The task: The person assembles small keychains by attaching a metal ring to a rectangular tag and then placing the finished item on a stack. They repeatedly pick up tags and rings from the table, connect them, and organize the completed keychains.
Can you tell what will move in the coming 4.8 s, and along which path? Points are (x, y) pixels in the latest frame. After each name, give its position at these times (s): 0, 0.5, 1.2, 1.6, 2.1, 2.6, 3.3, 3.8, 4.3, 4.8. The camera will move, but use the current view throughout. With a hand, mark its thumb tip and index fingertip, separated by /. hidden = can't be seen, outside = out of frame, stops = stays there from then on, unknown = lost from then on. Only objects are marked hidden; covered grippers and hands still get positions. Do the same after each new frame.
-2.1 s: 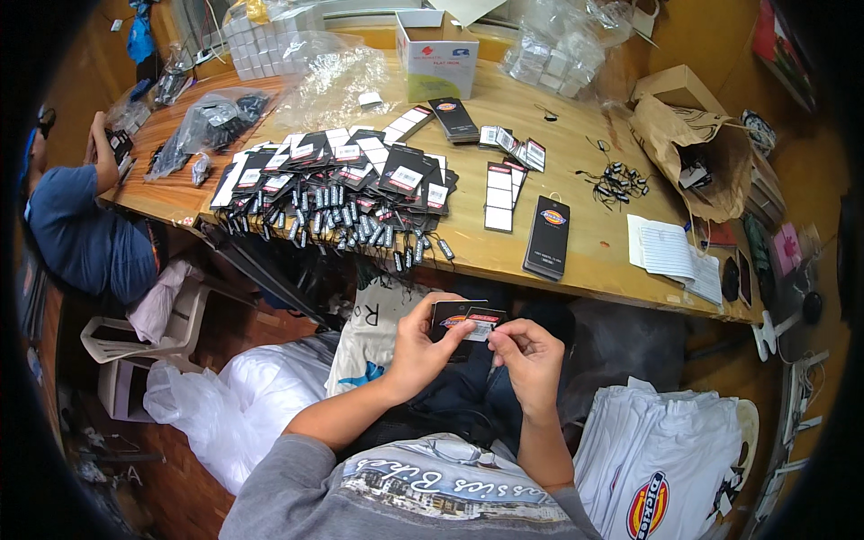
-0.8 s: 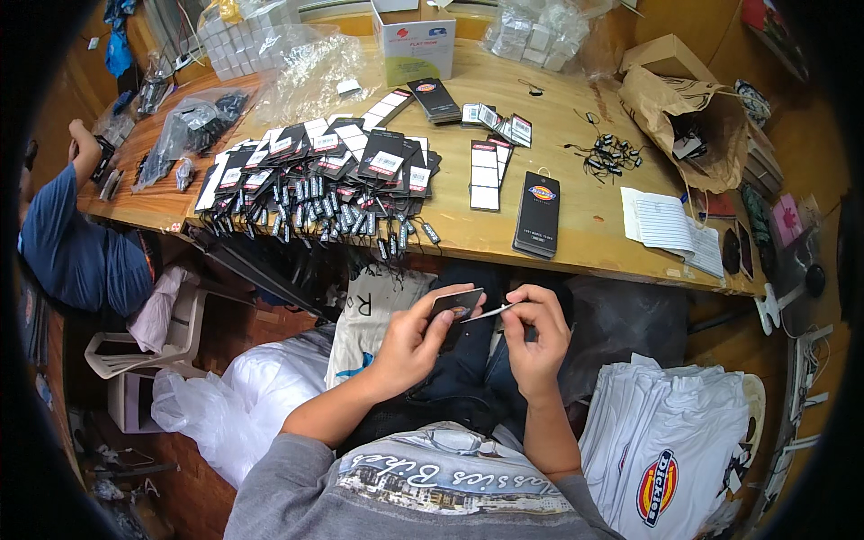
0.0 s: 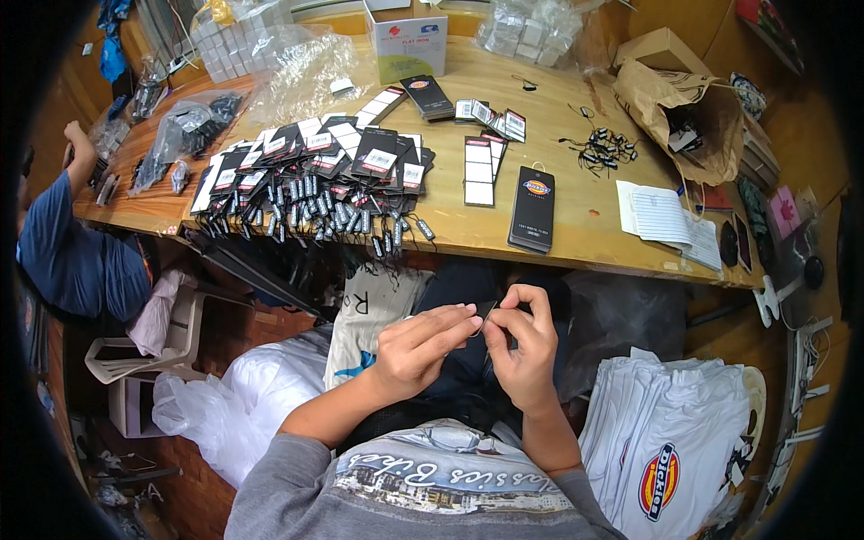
bundle of black and white hang tags: (475, 315) (460, 330) (479, 334) (460, 347) (476, 328) (468, 324) (435, 344) (452, 331) (485, 343) (483, 348)
left hand: (452, 336)/(474, 316) (445, 317)/(454, 303) (460, 344)/(469, 336) (466, 338)/(463, 332) (417, 289)/(423, 298) (410, 280)/(416, 282) (382, 262)/(398, 265) (424, 299)/(433, 293) (464, 327)/(476, 304) (472, 334)/(476, 308)
right hand: (483, 323)/(492, 320) (475, 333)/(486, 328) (481, 339)/(494, 334) (469, 345)/(479, 338) (504, 341)/(507, 333) (514, 327)/(509, 311) (447, 346)/(437, 344) (495, 331)/(491, 322) (500, 330)/(496, 320) (500, 320)/(496, 318)

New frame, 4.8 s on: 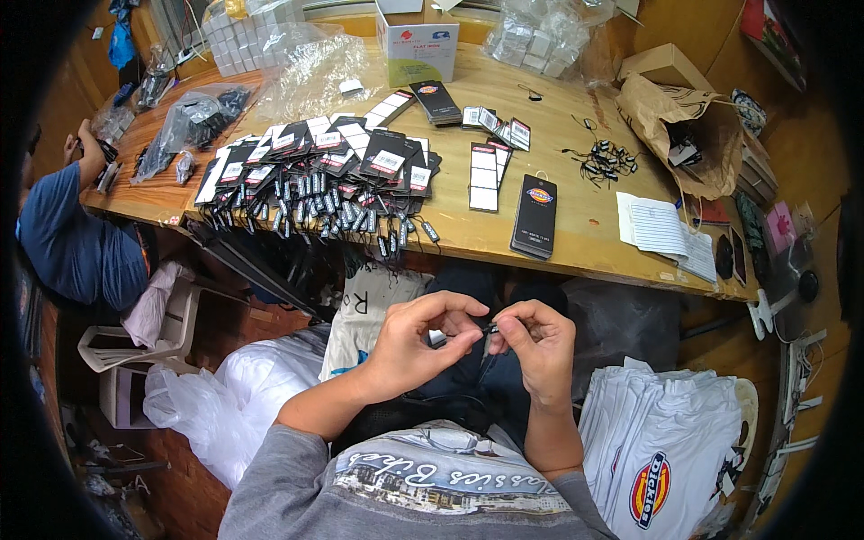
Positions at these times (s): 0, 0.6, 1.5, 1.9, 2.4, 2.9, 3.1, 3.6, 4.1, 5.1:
bundle of black and white hang tags: (483, 348) (459, 328) (379, 97) (370, 119) (362, 138) stops
black string loop with seal: (489, 328) (486, 334) (384, 183) hidden hidden hidden hidden hidden hidden hidden
small barcode tag: (520, 134) (520, 134) (520, 134) (520, 134) (522, 132) (585, 210) (589, 212) (602, 219) (592, 246) (444, 226)
long white label tag: (483, 178) (483, 178) (483, 178) (483, 178) (483, 180) (483, 167) (495, 146) (519, 171) (515, 226) (456, 261)
black Dickies hang tag: (535, 216) (535, 216) (535, 216) (535, 216) (535, 216) (535, 216) (536, 213) (549, 171) (522, 197) (449, 230)
left hand: (475, 334)/(479, 309) (481, 336)/(483, 290) (350, 134)/(357, 121) (405, 153)/(413, 133) (474, 185)/(463, 138) (476, 148)/(465, 123) (483, 121)/(478, 107) (523, 142)/(521, 139) (499, 170)/(490, 170) (423, 220)/(415, 212)
right hand: (502, 321)/(498, 319) (498, 324)/(488, 326) (401, 229)/(402, 217) (519, 136)/(519, 135) (523, 130)/(533, 122) (570, 189)/(570, 177) (540, 223)/(542, 176) (557, 146)/(557, 135) (587, 276)/(590, 250) (497, 150)/(504, 126)

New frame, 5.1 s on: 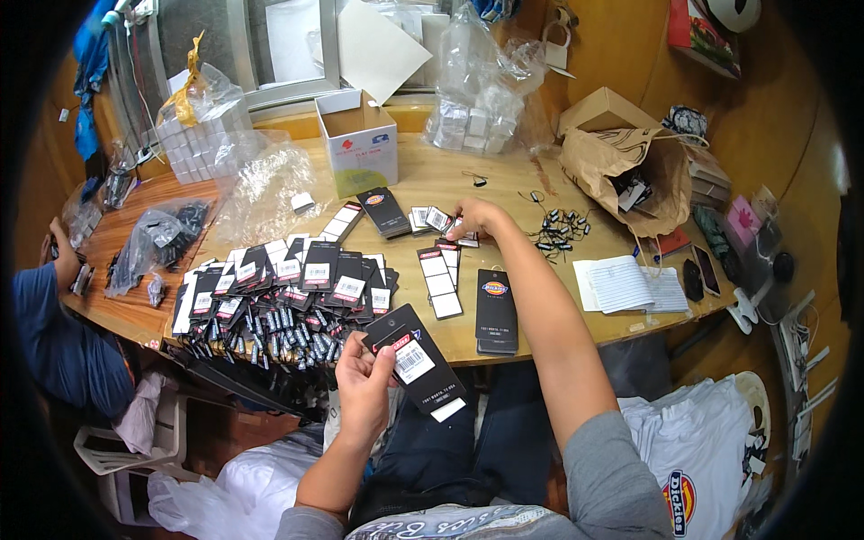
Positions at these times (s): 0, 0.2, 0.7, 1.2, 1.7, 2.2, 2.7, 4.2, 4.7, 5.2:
small barcode tag: (409, 358) (424, 364) (425, 377) (461, 383) (464, 391) (467, 399) (505, 399) (443, 423) (447, 419) (445, 434)
long white label tag: (427, 382) (440, 388) (438, 401) (470, 409) (470, 417) (467, 420) (492, 416) (454, 442) (435, 430) hidden
black Dickies hang tag: (414, 359) (429, 365) (429, 382) (464, 390) (465, 397) (465, 406) (501, 396) (445, 423) (426, 410) (439, 433)
small stack of barcode tags: (459, 228) (461, 224) (555, 287) (554, 307) stops
black string loop with seal: hidden hidden hidden (548, 227) (570, 201) (574, 175) (529, 320) (491, 412) (465, 412) (465, 419)
left hand: (390, 345)/(381, 338) (402, 352)/(393, 345) (407, 360)/(413, 346) (443, 368)/(445, 355) (444, 374)/(454, 361) (445, 381)/(456, 369) (485, 376)/(487, 377) (436, 403)/(441, 388) (443, 413)/(426, 401) (447, 425)/(446, 418)
right hand: (451, 244)/(454, 216) (451, 238)/(457, 210) (546, 285)/(531, 259) (555, 234)/(547, 231) (569, 192)/(570, 191) (579, 174)/(574, 170) (544, 308)/(534, 303) (493, 409)/(493, 402) (462, 421)/(468, 417) (459, 423)/(467, 421)

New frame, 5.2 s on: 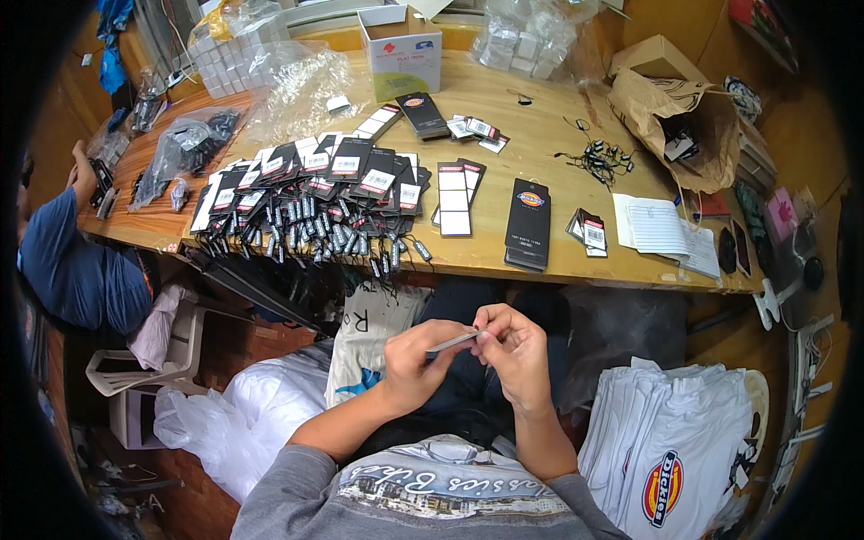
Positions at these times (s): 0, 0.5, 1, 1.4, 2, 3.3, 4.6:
small barcode tag: (459, 342) (475, 334) (474, 335) (476, 334) (478, 333) hidden hidden
long white label tag: hidden hidden hidden (454, 329) hidden hidden (457, 365)
black Dickies hang tag: (452, 343) (463, 323) (467, 330) (468, 331) (474, 333) (428, 378) (469, 365)
black string loop with seal: (482, 335) (488, 332) hidden hidden hidden (447, 353) (510, 344)
left hand: (463, 339)/(463, 329) (451, 335)/(460, 314) (453, 344)/(465, 320) (447, 330)/(460, 305) (450, 343)/(462, 331) (439, 357)/(437, 349) (399, 297)/(404, 292)
right hand: (476, 338)/(484, 338) (483, 338)/(495, 334) (480, 338)/(493, 335) (485, 335)/(497, 331) (477, 341)/(491, 339) (450, 365)/(459, 356) (491, 349)/(491, 338)

